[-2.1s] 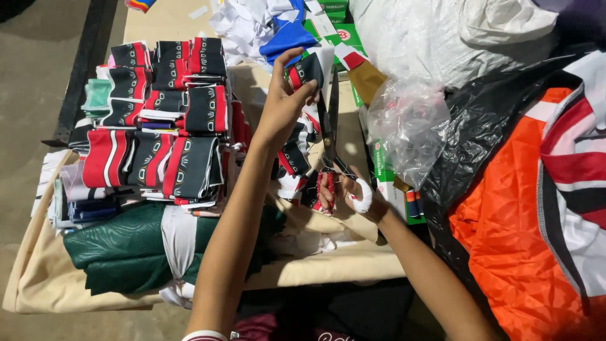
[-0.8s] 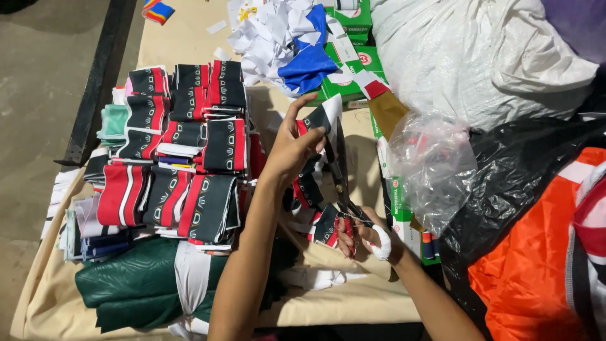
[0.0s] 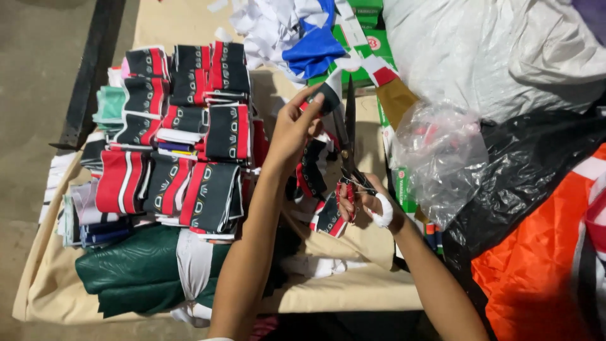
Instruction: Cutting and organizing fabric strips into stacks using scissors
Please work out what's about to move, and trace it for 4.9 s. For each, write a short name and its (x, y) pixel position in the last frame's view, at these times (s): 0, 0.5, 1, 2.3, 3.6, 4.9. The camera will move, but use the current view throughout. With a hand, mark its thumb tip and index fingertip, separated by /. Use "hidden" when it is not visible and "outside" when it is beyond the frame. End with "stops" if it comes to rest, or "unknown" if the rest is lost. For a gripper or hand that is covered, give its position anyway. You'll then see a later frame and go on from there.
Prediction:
black and red patterned fabric strip with white edge: (327, 96) (314, 104) (320, 104) stops
left hand: (321, 99)/(324, 84) (319, 104)/(312, 84) (325, 112)/(323, 82) (327, 112)/(328, 82) (318, 125)/(330, 81) (322, 123)/(334, 79)
right hand: (362, 202)/(345, 191) (357, 207)/(339, 203) (362, 210)/(342, 204) (367, 209)/(349, 205) (353, 209)/(355, 208) (356, 207)/(356, 206)

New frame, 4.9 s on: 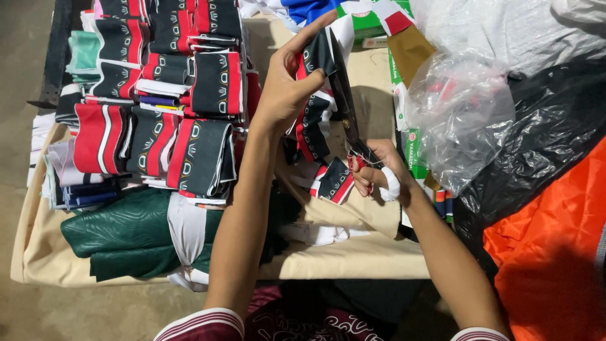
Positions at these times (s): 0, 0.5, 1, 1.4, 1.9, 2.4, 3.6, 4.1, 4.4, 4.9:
large scissors with red and white wrapped handles: (348, 125) (348, 126) (351, 125) (352, 124) (355, 119) (349, 123) (357, 124) (369, 96) (363, 96) (367, 101)
black and red patterned fabric strip with white edge: (319, 55) (318, 56) (324, 59) (324, 56) (327, 47) (317, 44) (334, 44) outside (347, 3) (356, 11)
left hand: (321, 75)/(335, 17) (321, 75)/(334, 15) (325, 80)/(335, 9) (327, 80)/(335, 7) (332, 62)/outside (333, 49)/outside (353, 77)/outside (369, 36)/outside (364, 40)/outside (372, 45)/outside
right hand: (358, 173)/(358, 172) (351, 170)/(362, 176) (364, 174)/(358, 170) (353, 171)/(357, 170) (358, 169)/(357, 166) (372, 177)/(351, 171) (369, 191)/(349, 168) (375, 175)/(355, 130) (373, 169)/(353, 142) (373, 167)/(354, 146)

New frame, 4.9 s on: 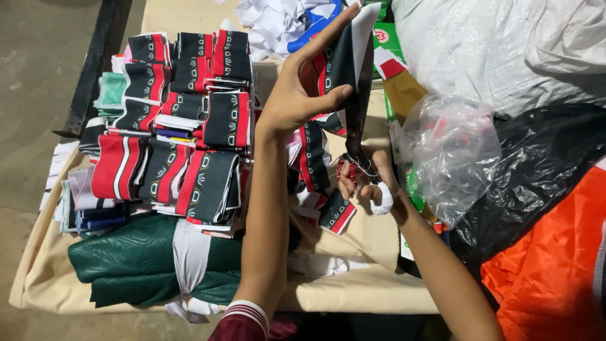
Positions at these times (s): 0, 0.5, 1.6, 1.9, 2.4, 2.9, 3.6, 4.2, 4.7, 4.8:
large scissors with red and white wrapped handles: (355, 134) (354, 102) (357, 127) stops
black and red patterned fabric strip with white edge: (339, 63) (336, 18) (344, 63) (340, 63) (336, 60) (338, 60) (341, 63) (333, 45) (331, 58) (334, 60)
left hand: (353, 89)/(353, 14) (351, 39)/outside (359, 85)/(360, 10) (354, 86)/(357, 11) (351, 84)/(354, 9) (351, 86)/(353, 9) (353, 88)/(356, 9) (342, 54)/(334, 4) (343, 72)/(341, 6) (345, 78)/(346, 12)
right hand: (361, 195)/(345, 175) (361, 161)/(340, 134) (354, 183)/(345, 166) (350, 159)/(345, 168) (353, 187)/(346, 168) (354, 186)/(347, 168) (353, 184)/(348, 166) (344, 171)/(346, 169) (359, 187)/(341, 169) (359, 186)/(342, 167)

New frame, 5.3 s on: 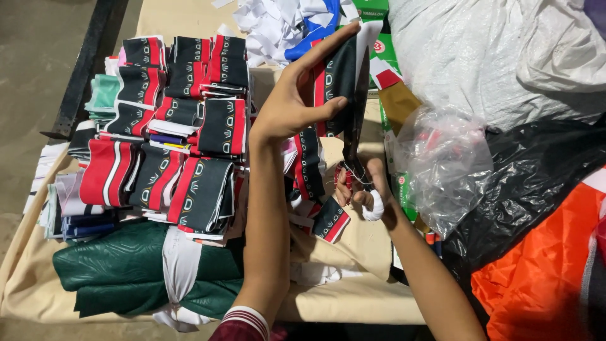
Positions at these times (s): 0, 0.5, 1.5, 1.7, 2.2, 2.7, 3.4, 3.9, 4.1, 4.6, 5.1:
large scissors with red and white wrapped handles: (351, 142) (353, 142) (354, 144) (354, 143) (357, 139) (336, 183) (337, 171) (337, 172) stops
black and red patterned fabric strip with white edge: (337, 78) (339, 76) (340, 86) (340, 82) (339, 80) (320, 127) stops
left hand: (348, 102)/(351, 30) (352, 104)/(354, 27) (353, 111)/(355, 31) (353, 105)/(355, 29) (356, 87)/(358, 28) (322, 136)/(324, 92) (325, 130)/(319, 86) (328, 135)/(317, 83) (330, 139)/(320, 85) (329, 142)/(318, 84) (331, 145)/(318, 84)
right hand: (354, 199)/(341, 181) (348, 194)/(343, 182) (345, 188)/(344, 180) (344, 187)/(343, 180) (356, 191)/(345, 178) (327, 212)/(335, 218) (341, 215)/(340, 212) (349, 217)/(342, 214) (354, 216)/(342, 215) (348, 215)/(342, 212) (344, 216)/(343, 212)

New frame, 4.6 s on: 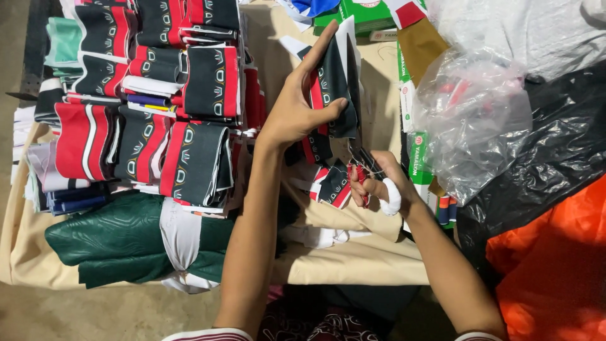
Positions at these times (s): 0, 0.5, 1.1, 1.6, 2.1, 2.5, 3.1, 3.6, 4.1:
large scissors with red and white wrapped handles: (355, 141) (355, 140) (355, 140) (354, 136) (355, 134) (351, 135) (383, 57) (376, 52) (353, 55)
black and red patterned fabric strip with white edge: (333, 83) (334, 85) (333, 79) (329, 80) (326, 78) (300, 59) (329, 78) (331, 81) (300, 66)
left hand: (345, 101)/(333, 26) (347, 105)/(332, 26) (345, 87)/(327, 25) (343, 91)/(331, 24) (339, 88)/(327, 25) (306, 57)/(277, 8) (332, 79)/(326, 28) (330, 73)/(319, 45) (316, 65)/(326, 33)
right hand: (366, 186)/(357, 179) (361, 186)/(357, 179) (355, 181)/(358, 179) (372, 189)/(356, 183) (371, 190)/(357, 180) (365, 192)/(355, 180) (365, 79)/(365, 82) (345, 83)/(353, 86) (332, 100)/(341, 107)

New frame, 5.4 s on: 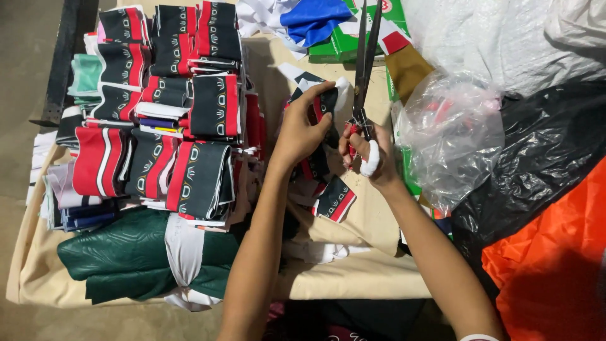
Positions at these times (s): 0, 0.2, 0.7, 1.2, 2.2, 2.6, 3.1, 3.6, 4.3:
large scissors with red and white wrapped handles: (360, 97) (361, 98) (333, 112) (322, 134) (327, 135) (346, 91) (365, 72) (341, 108) (335, 123)
black and red patterned fabric strip with white edge: (322, 104) (317, 99) (287, 75) (273, 78) (266, 82) (309, 102) (310, 110) (294, 74) (304, 94)
left hand: (329, 115)/(334, 79) (314, 96)/(315, 73) (304, 81)/(276, 50) (279, 76)/(261, 44) (271, 76)/(245, 51) (324, 107)/(303, 80) (316, 110)/(297, 96) (291, 65)/(272, 42) (304, 93)/(292, 53)
right hand: (350, 135)/(343, 138) (351, 131)/(344, 136) (349, 149)/(337, 156) (350, 169)/(339, 172) (354, 171)/(341, 176) (364, 138)/(343, 141) (379, 105)/(350, 116) (369, 147)/(350, 136) (360, 155)/(344, 165)

